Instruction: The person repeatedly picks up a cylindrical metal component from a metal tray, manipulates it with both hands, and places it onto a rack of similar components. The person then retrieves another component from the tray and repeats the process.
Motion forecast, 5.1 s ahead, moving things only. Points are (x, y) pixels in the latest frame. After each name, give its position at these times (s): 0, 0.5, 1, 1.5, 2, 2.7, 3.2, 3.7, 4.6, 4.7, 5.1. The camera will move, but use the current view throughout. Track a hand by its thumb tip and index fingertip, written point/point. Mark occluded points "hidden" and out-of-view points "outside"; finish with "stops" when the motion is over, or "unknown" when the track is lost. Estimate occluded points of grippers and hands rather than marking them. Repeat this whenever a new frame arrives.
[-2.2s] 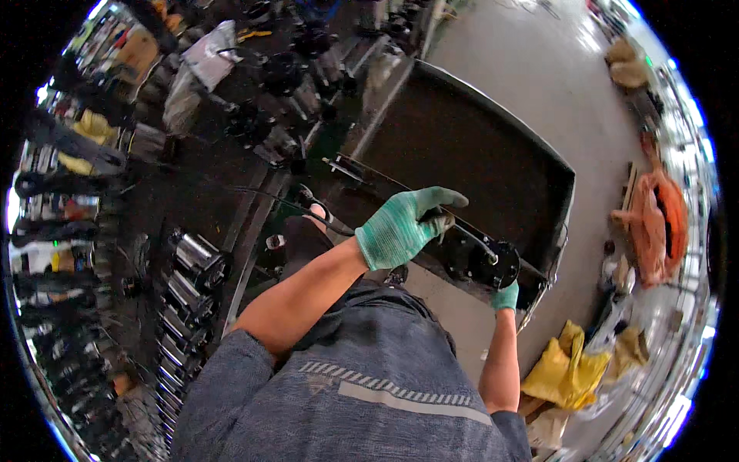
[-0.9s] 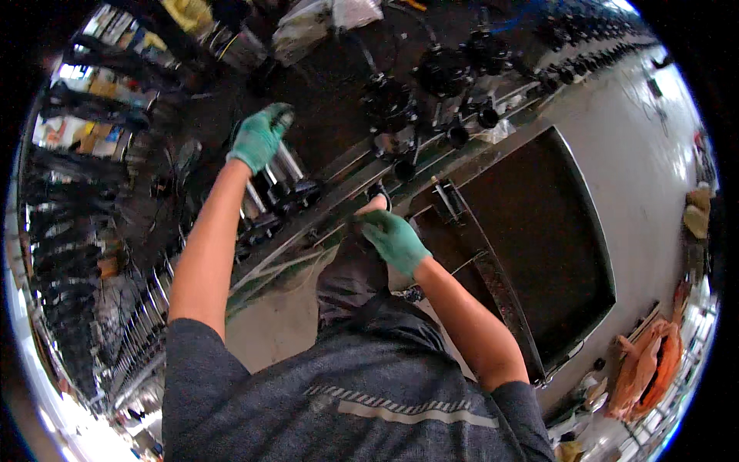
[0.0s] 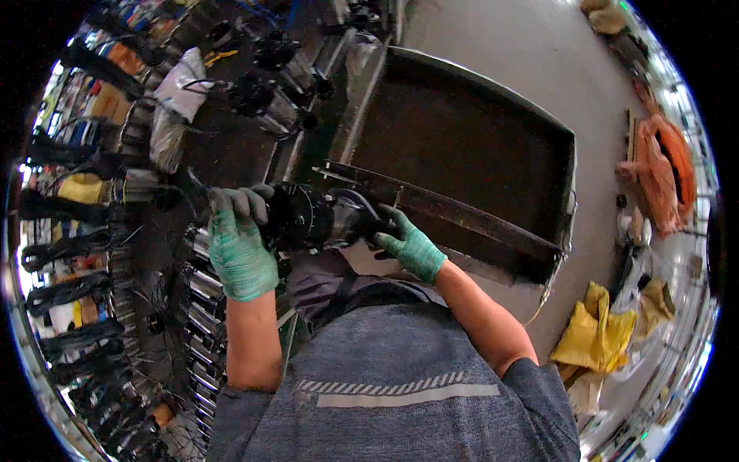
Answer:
steel cylindrical pump with black ends and cable: (326, 217) (418, 230) (424, 227) (414, 218) (414, 219) (413, 219) (413, 218) (408, 216) (415, 216) stops
metal tube fitting with cross handle: hidden hidden hidden (550, 278) (519, 259) (479, 252) (486, 255) (483, 254) (478, 253) (479, 253) (473, 250)
left hand: (218, 187)/(246, 208) (343, 191)/(359, 196) (365, 210)/(358, 205) (385, 226)/(364, 202) (384, 226)/(363, 204) (388, 226)/(367, 204) (387, 224)/(365, 200) (379, 222)/(358, 201) (384, 222)/(365, 201) stops
right hand: (386, 235)/(386, 212) (470, 244)/(476, 231) (477, 241)/(488, 230) (537, 284)/(544, 289) (517, 266)/(516, 259) (482, 245)/(480, 248) (489, 244)/(476, 255) (489, 236)/(472, 245) (481, 239)/(474, 246) (478, 251)/(477, 239) (475, 234)/(468, 237)

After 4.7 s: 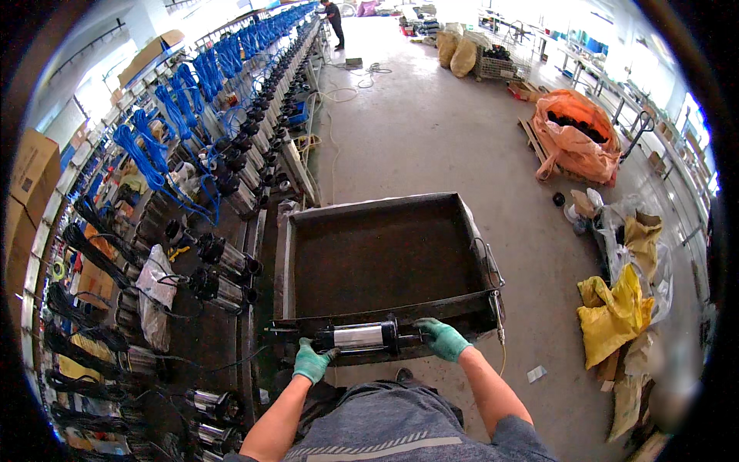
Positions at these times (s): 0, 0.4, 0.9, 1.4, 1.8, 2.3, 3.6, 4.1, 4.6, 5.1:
metal air nozzle with yellow hose: (499, 321) (499, 321) (499, 321) (499, 321) (499, 321) (495, 292) (441, 360) (509, 337) (496, 330) (476, 325)
left hand: (336, 351)/(316, 342) (338, 351)/(317, 341) (334, 351)/(314, 338) (332, 350)/(314, 338) (327, 351)/(310, 340) (328, 352)/(312, 341) (332, 356)/(311, 342) (333, 355)/(312, 341) (306, 340)/(293, 333) (275, 325)/(278, 327)
right hand: (421, 337)/(416, 328) (415, 325)/(412, 331) (410, 334)/(413, 326) (419, 341)/(409, 320) (449, 328)/(451, 309) (488, 290)/(500, 288) (435, 326)/(429, 332) (504, 302)/(507, 302) (487, 290)/(495, 281) (370, 323)/(374, 315)

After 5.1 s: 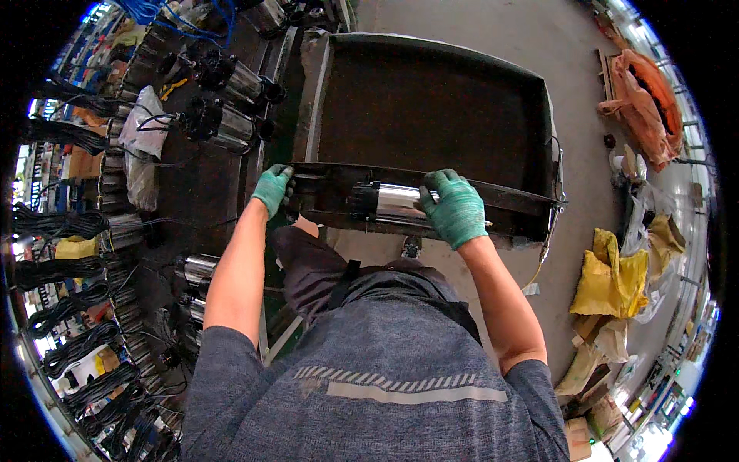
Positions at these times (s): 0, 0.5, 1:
metal tube fitting with cross handle: (303, 176) (324, 196) (327, 200)
left hand: (291, 169)/(293, 170) (304, 188)/(307, 188) (308, 185)/(320, 194)

